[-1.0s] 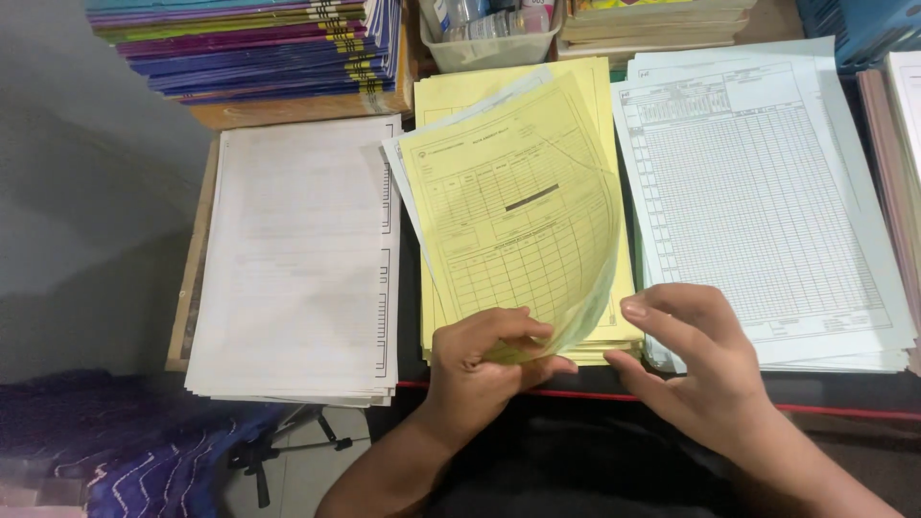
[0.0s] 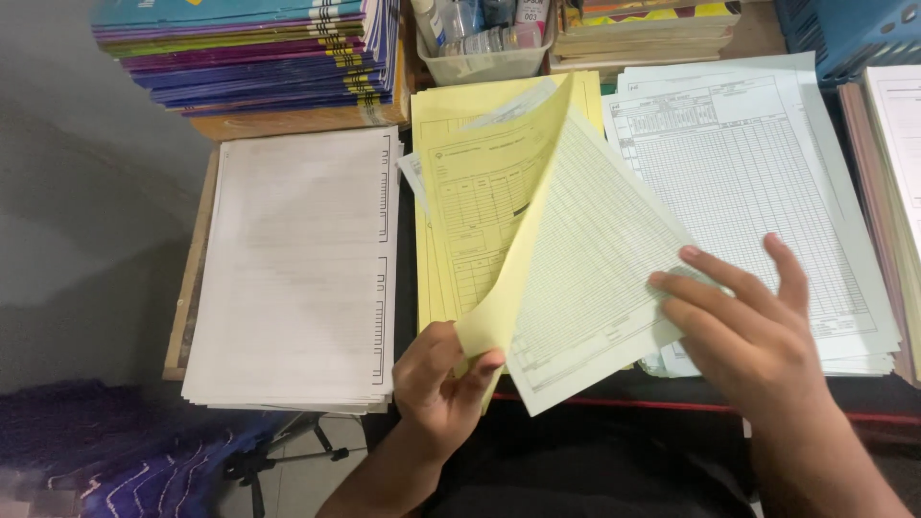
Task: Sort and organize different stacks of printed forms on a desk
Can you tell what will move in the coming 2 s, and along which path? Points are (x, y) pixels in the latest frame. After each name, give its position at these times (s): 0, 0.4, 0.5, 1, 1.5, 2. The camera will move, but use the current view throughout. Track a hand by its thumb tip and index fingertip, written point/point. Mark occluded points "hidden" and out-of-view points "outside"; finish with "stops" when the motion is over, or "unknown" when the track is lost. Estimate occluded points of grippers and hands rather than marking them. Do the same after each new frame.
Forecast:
yellow printed form sheet: (492, 223) (488, 227) (500, 225) (508, 218) (518, 215) (518, 215)
pale blue grid form sheet: (583, 259) (691, 220) (724, 222) (750, 207) stops
left hand: (497, 365)/(480, 342) (499, 357)/(522, 345) (513, 358)/(534, 343) (555, 357)/(566, 331) (485, 325)/(464, 285) (487, 322)/(481, 298)
right hand: (663, 304)/(664, 318) (874, 307)/(817, 267) (892, 323)/(836, 268) (856, 342)/(830, 285) (854, 324)/(842, 278) (904, 273)/outside

